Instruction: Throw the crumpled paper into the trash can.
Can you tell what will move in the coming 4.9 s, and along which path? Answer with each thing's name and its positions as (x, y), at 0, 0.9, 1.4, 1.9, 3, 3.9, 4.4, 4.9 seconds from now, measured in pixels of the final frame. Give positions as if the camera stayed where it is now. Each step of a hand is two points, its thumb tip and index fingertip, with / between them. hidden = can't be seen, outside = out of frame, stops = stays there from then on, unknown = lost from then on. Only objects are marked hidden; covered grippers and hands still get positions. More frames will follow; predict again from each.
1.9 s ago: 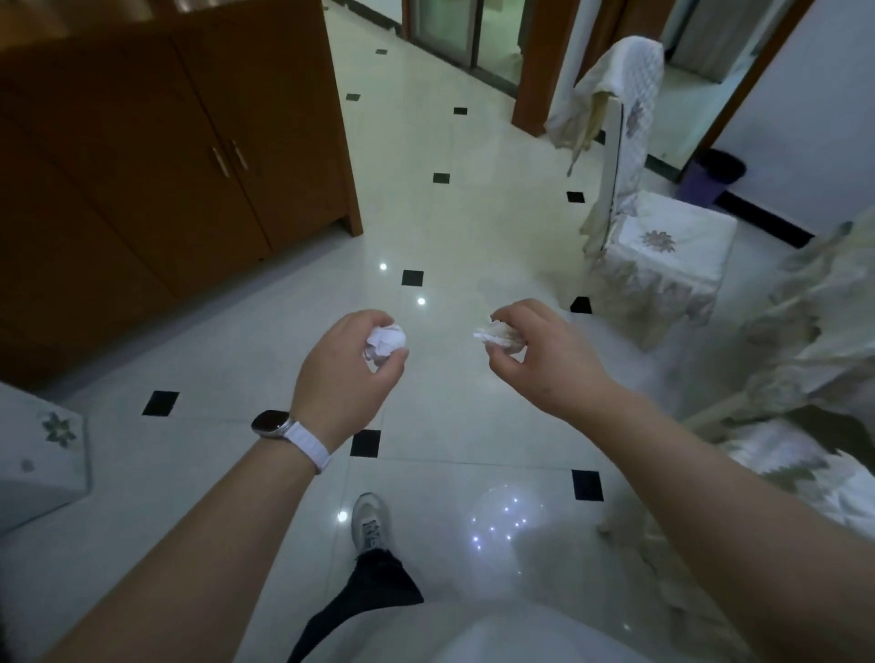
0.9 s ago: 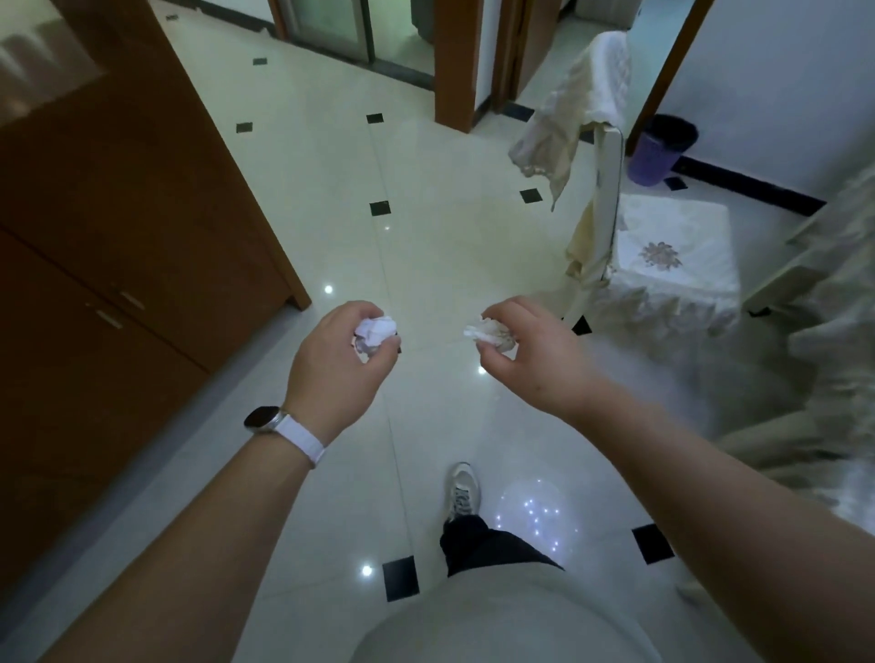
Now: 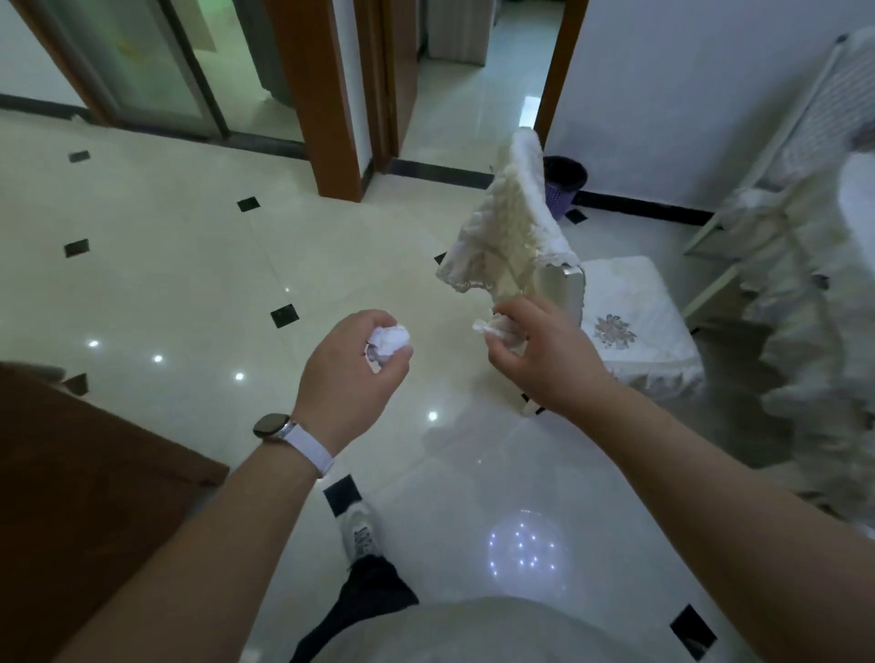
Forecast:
white crumpled paper ball: (387, 343) (351, 112) (408, 41) (455, 18) (567, 5) (592, 48) hidden hidden
cream crumpled tissue: (500, 329) (420, 120) (466, 53) (501, 29) (598, 16) (607, 50) hidden hidden
left hand: (405, 348)/(394, 325) (360, 117)/(358, 103) (415, 45)/(416, 36) (459, 22)/(462, 13) (569, 9)/(571, 3) (595, 49)/(597, 50) (589, 59)/(594, 62) (613, 39)/(623, 39)
right hand: (491, 340)/(494, 316) (411, 123)/(418, 114) (461, 57)/(466, 50) (494, 31)/(501, 27) (592, 15)/(599, 14) (604, 47)/(612, 50) (603, 57)/(609, 67) (623, 39)/(632, 50)

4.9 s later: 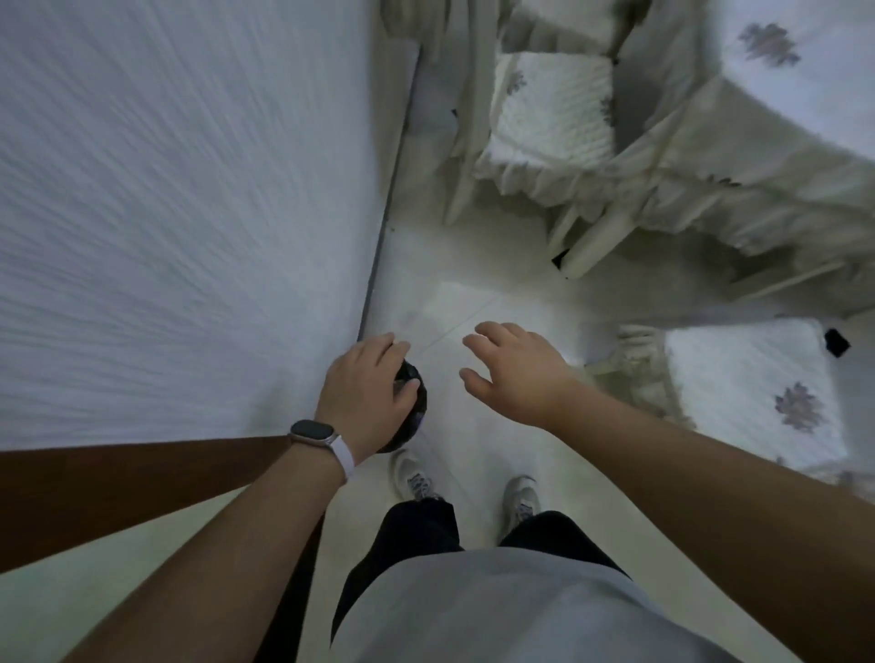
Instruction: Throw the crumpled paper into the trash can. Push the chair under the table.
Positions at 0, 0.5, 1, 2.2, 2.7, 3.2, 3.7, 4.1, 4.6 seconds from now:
dining chair with quilted cover, plain top: (752, 396) (752, 396) (752, 396) outside outside outside outside outside outside
left hand: (411, 382)/(402, 349) (668, 433)/(667, 383) outside outside outside outside outside outside outside
right hand: (463, 370)/(470, 343) (760, 440)/(766, 395) outside outside outside outside outside outside outside

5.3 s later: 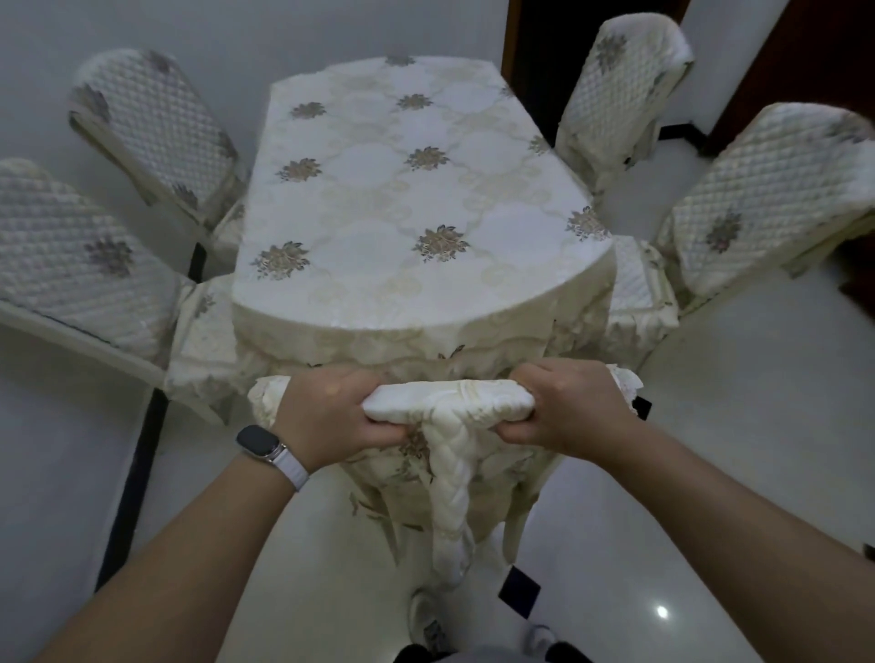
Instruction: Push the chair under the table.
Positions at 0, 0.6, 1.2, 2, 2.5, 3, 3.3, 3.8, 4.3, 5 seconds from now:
dining chair with quilted cover, plain top: (446, 437) (438, 418) (448, 399) (427, 381) (443, 396) (451, 437) (457, 459) (460, 478) (458, 469) (461, 480)
left hand: (410, 416)/(379, 399) (391, 374)/(357, 366) (421, 348)/(387, 345) (391, 316)/(364, 306) (413, 344)/(379, 344) (425, 427)/(396, 422) (426, 472)/(399, 465) (458, 533)/(432, 513) (447, 521)/(429, 503) (471, 553)/(453, 510)
right hand: (495, 413)/(529, 398) (476, 389)/(496, 358) (496, 340)/(525, 325) (465, 324)/(495, 307) (483, 345)/(509, 326) (500, 422)/(520, 402) (509, 463)/(525, 444) (538, 518)/(553, 491) (532, 513)/(548, 487) (540, 536)/(540, 493)

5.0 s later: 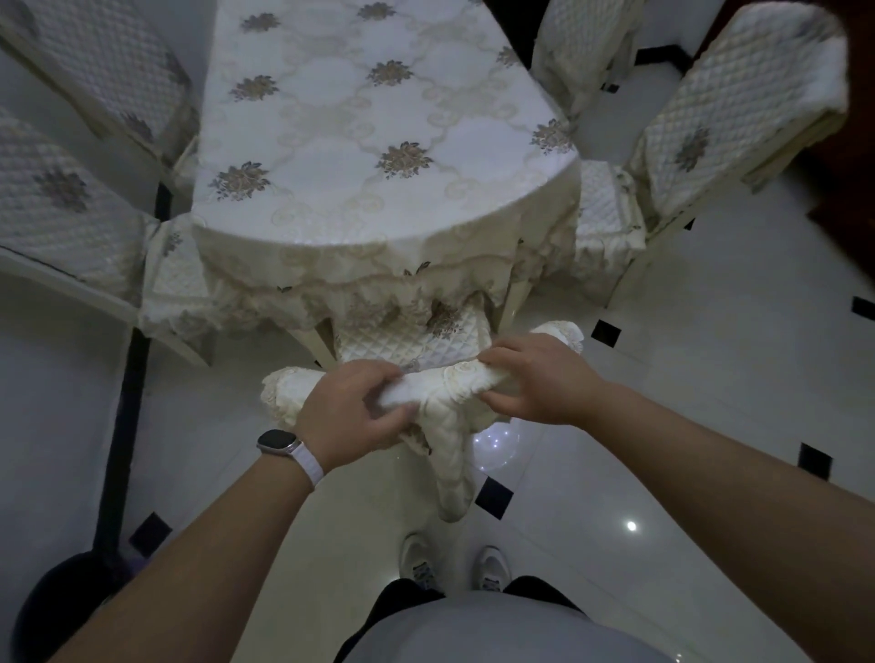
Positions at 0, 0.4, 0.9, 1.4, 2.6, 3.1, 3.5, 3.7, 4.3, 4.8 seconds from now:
dining chair with quilted cover, plain top: (427, 380) (491, 317) stops
left hand: (417, 404)/(403, 377) (461, 384)/(453, 345) (633, 357)/(620, 319) outside outside outside outside outside outside outside
right hand: (482, 397)/(485, 364) (514, 383)/(521, 347) (710, 363)/(711, 328) outside outside outside outside outside outside outside

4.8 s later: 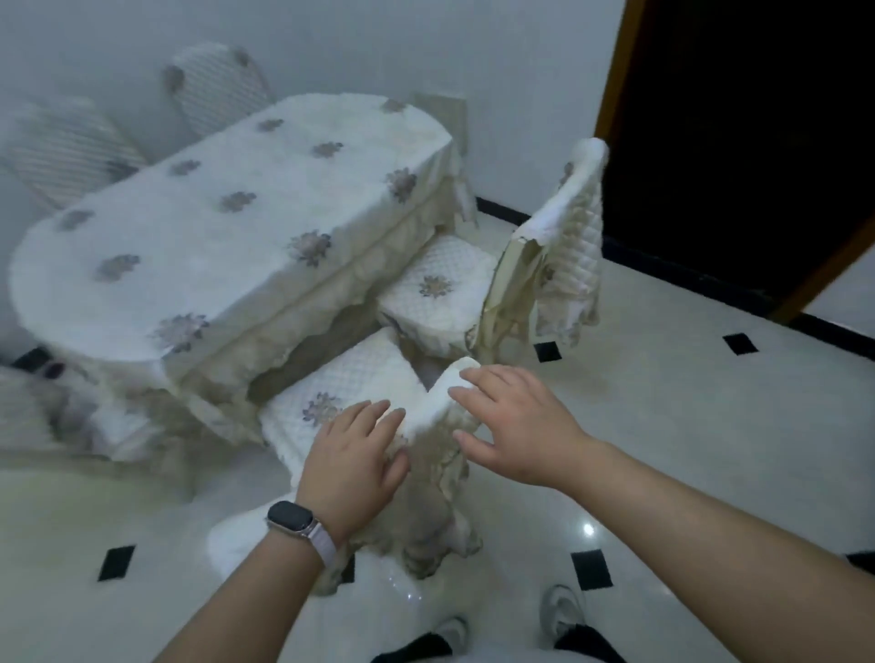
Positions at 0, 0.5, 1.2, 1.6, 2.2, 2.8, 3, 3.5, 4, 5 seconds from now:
dining chair with quilted cover, floral top: (369, 458) (369, 458) (373, 453) (372, 453) (357, 406) (354, 369) (351, 367) (337, 355) (316, 347) (324, 334)
left hand: (401, 453)/(393, 423) (346, 509)/(322, 490) (331, 507)/(300, 498) (324, 503)/(296, 499) (302, 389)/(276, 395) (307, 323)/(285, 335) (302, 320)/(279, 332) (277, 304)/(256, 311) (240, 287)/(222, 300) (265, 290)/(242, 303)
right hand: (461, 436)/(461, 397) (426, 462)/(408, 418) (404, 462)/(406, 427) (396, 458)/(401, 425) (363, 351)/(377, 329) (359, 292)/(374, 273) (353, 294)/(369, 272) (333, 283)/(346, 259) (297, 267)/(317, 253) (316, 266)/(328, 247)

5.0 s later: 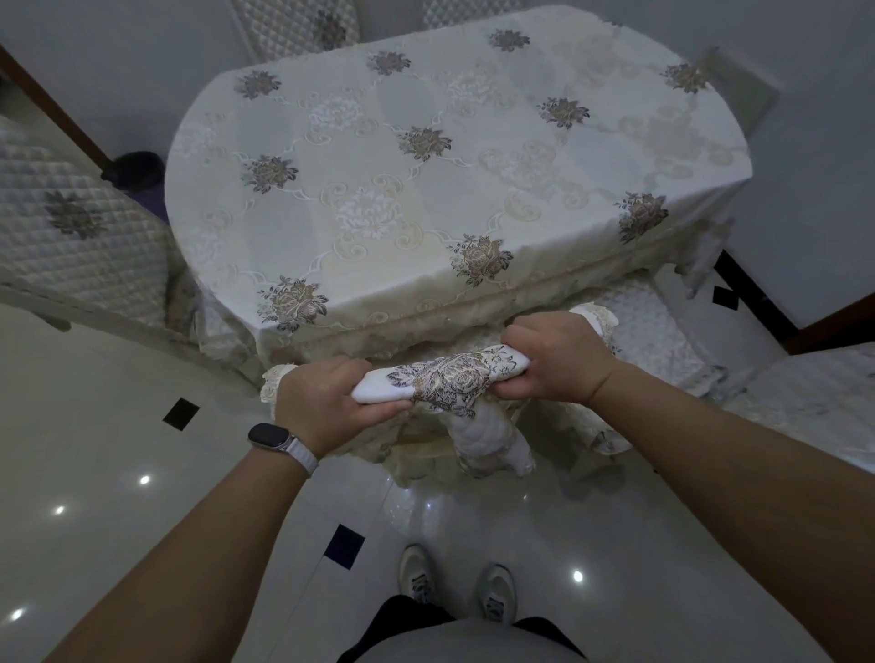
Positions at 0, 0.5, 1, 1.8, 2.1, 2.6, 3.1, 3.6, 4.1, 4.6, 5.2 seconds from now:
dining chair with quilted cover, floral top: (446, 394) (447, 388) (446, 379) (451, 390) (450, 389) (455, 387) (438, 365) stops
left hand: (405, 394)/(368, 379) (410, 385)/(377, 369) (411, 368)/(377, 354) (419, 386)/(386, 369) (418, 388)/(388, 369) (423, 383)/(414, 354) (559, 435)/(560, 387) outside outside outside outside
right hand: (489, 378)/(520, 354) (490, 372)/(518, 345) (487, 357)/(513, 329) (493, 372)/(513, 348) (495, 373)/(509, 350) (503, 370)/(512, 335) (658, 450)/(676, 398) outside outside outside outside

